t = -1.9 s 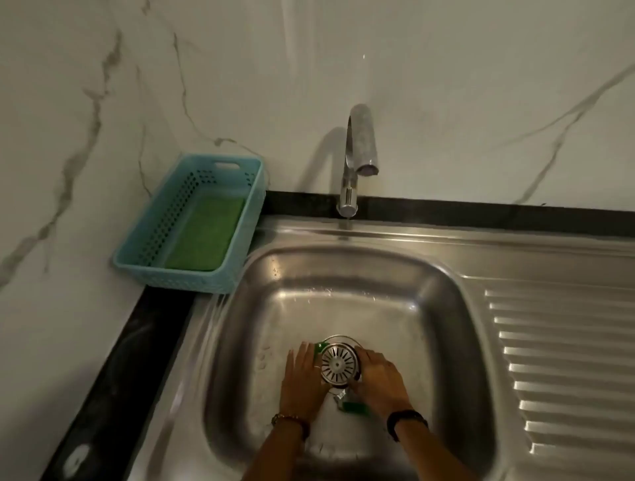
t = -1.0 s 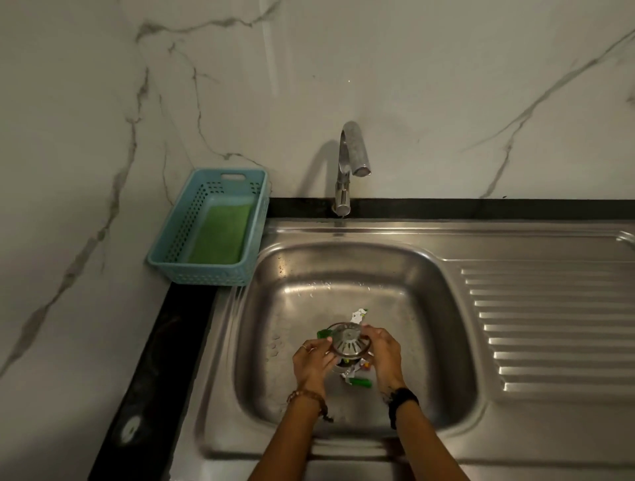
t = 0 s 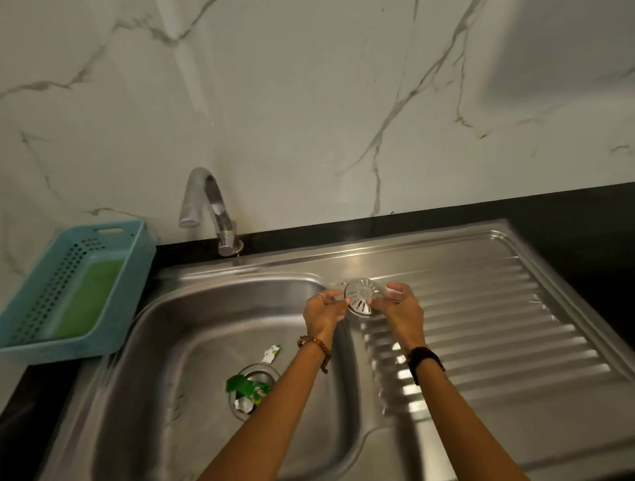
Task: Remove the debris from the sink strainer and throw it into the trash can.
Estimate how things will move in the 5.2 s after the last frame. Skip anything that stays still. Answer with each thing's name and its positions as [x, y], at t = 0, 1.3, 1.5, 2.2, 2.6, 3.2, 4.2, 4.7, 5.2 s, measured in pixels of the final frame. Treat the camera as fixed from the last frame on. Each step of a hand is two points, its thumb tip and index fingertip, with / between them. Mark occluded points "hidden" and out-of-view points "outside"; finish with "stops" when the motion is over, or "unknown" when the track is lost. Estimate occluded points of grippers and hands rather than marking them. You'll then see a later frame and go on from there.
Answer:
round steel sink strainer: [363, 297] [367, 282] stops
pink and silver wrapper scrap: [244, 405] [234, 397] [221, 410] outside outside outside hidden hidden hidden
narrow green and silver wrapper: [266, 428] [266, 428] [256, 426] [193, 477] outside outside hidden hidden hidden
large green printed wrapper: [241, 385] [241, 385] [241, 385] [241, 385] [241, 385] [241, 385] [241, 385] [241, 385] [255, 386]
left hand: [349, 300]/[342, 295] [235, 392]/[236, 393] [239, 398]/[242, 399] [167, 463]/[169, 465] outside outside outside [223, 395]/[229, 400] [245, 388]/[249, 375]
right hand: [366, 298]/[384, 285] [266, 404]/[287, 392] [248, 417]/[281, 402] [181, 459]/[208, 419] outside outside outside [255, 375]/[251, 382] [272, 403]/[278, 380]

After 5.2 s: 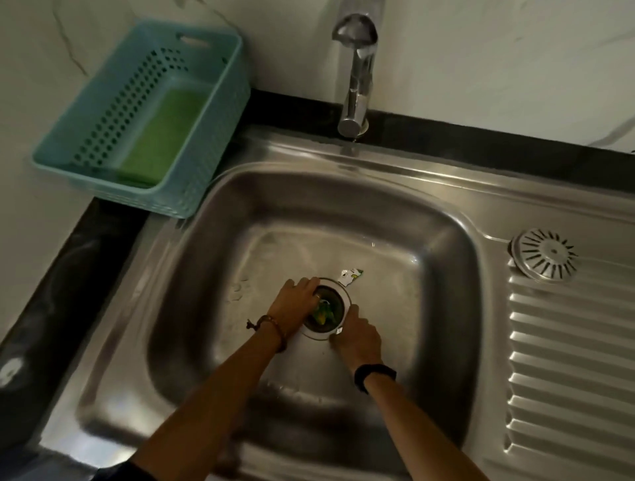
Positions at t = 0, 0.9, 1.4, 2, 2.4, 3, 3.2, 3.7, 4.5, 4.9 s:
large green printed wrapper: [319, 303] outside outside outside stops
white and orange wrapper scrap: [339, 330] outside outside hidden hidden hidden hidden hidden hidden hidden
small white wrapper scrap: [349, 276] [349, 276] [349, 276] [349, 276] [349, 276] [349, 276] [350, 276] [351, 275] [314, 320] [321, 303]
small green and yellow wrapper scrap: [325, 313] [325, 313] [325, 313] [325, 313] [325, 313] [325, 313] [321, 317] [307, 328] [275, 354] [293, 321]
left hand: [309, 301]/[316, 288] outside outside outside outside [308, 292]/[313, 293] [324, 297]/[321, 292] [313, 302]/[315, 297] [271, 345]/[269, 345] [290, 323]/[290, 322]
right hand: [335, 331]/[348, 309] outside outside outside outside [360, 286]/[355, 292] [354, 273]/[359, 268] [341, 271]/[351, 282] [308, 325]/[314, 319] [317, 308]/[326, 303]

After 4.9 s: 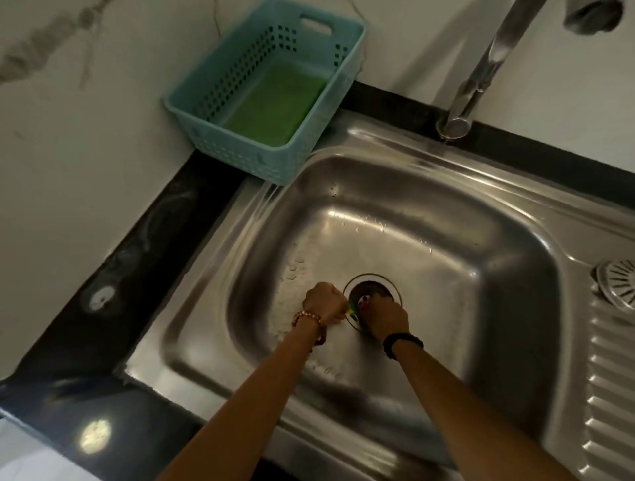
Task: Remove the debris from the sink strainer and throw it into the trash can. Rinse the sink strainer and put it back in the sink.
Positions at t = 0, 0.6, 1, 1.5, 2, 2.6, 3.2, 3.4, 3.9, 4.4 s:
round steel sink strainer: [620, 284] [620, 284] [620, 284] [620, 284] [620, 284] [620, 284] [620, 284] [622, 282] [570, 261] [432, 198]
small white wrapper scrap: [364, 300] [348, 332] outside outside hidden hidden hidden hidden hidden hidden
small green and yellow wrapper scrap: [351, 307] [299, 356] outside outside hidden hidden hidden hidden hidden hidden
left hand: [347, 310]/[348, 308] [298, 350]/[299, 349] outside outside outside outside [631, 341]/outside [634, 296]/[629, 296] [588, 251]/[586, 242] [425, 175]/[429, 172]
right hand: [366, 302]/[373, 300] [339, 337]/[329, 347] outside outside outside outside outside outside [625, 255]/outside [459, 92]/[455, 92]

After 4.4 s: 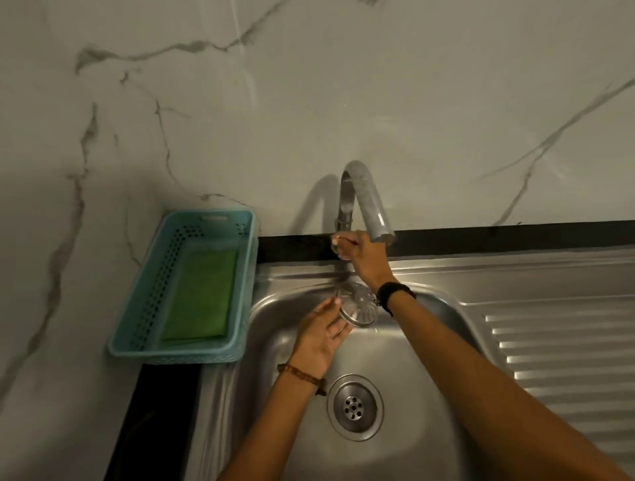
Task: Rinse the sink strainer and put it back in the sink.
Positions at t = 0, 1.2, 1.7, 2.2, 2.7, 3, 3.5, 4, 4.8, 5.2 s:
round steel sink strainer: [356, 303] [355, 354] [344, 338] [345, 328] [364, 341] [374, 347] [370, 348] [364, 393] [354, 406] [353, 406]
left hand: [343, 302]/[344, 295] [345, 368]/[351, 357] [333, 349]/[336, 341] [326, 338]/[330, 341] [324, 261]/[320, 247] [348, 252]/[344, 237] [360, 366]/[359, 346] [347, 391]/[343, 397] [346, 410]/[338, 398] [333, 392]/[334, 366]
right hand: [336, 240]/[334, 236] [366, 340]/[364, 323] [361, 322]/[357, 323] [367, 322]/[365, 321] [385, 334]/[387, 337] [393, 342]/[393, 345] [390, 368]/[395, 367] [388, 389]/[388, 389] [372, 403]/[371, 400] [344, 395]/[336, 368]

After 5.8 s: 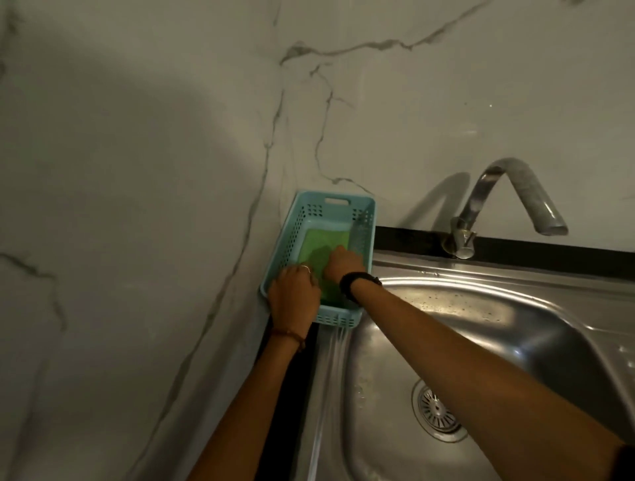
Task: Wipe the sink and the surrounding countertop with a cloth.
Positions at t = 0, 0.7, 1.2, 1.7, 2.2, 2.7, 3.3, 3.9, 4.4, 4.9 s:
green cleaning cloth: [321, 256] [396, 258] [531, 375] [479, 320] [389, 305] [374, 266] [385, 288] [420, 268] [547, 332] [576, 298]
left hand: [308, 274]/[309, 274] [378, 227]/[377, 234] [535, 335]/[527, 332] [373, 288]/[367, 263] [374, 266]/[372, 245] [375, 275]/[371, 256] [366, 276]/[362, 255] [368, 302]/[367, 272] [423, 301]/[418, 266] [411, 309]/[405, 252]
right hand: [329, 264]/[334, 258] [434, 246]/[436, 220] [568, 347]/[534, 347] [478, 302]/[458, 302] [356, 266]/[353, 265] [341, 298]/[346, 268] [342, 303]/[339, 279] [423, 292]/[421, 261] [597, 311]/[551, 304] [586, 280]/[552, 265]

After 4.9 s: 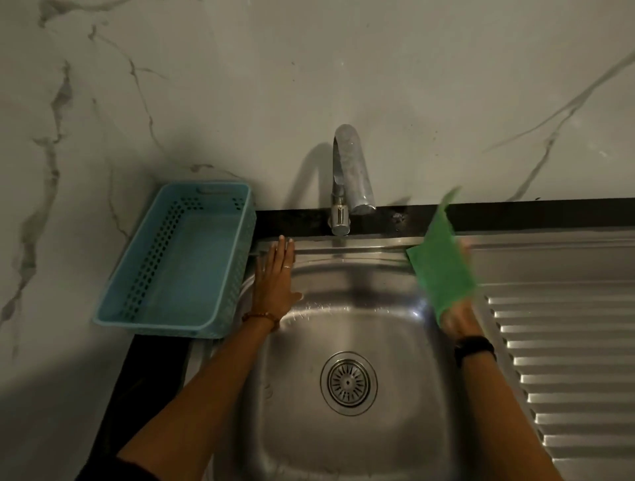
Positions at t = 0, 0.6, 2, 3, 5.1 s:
green cleaning cloth: [442, 261] [317, 258] [327, 274] [469, 261] [634, 267]
left hand: [305, 294]/[288, 236] [297, 279]/[275, 241] [294, 295]/[281, 242] [387, 267]/[386, 234] [493, 289]/[456, 241]
right hand: [444, 244]/[416, 232] [296, 278]/[295, 258] [337, 267]/[331, 256] [446, 265]/[454, 234] [620, 273]/[614, 266]

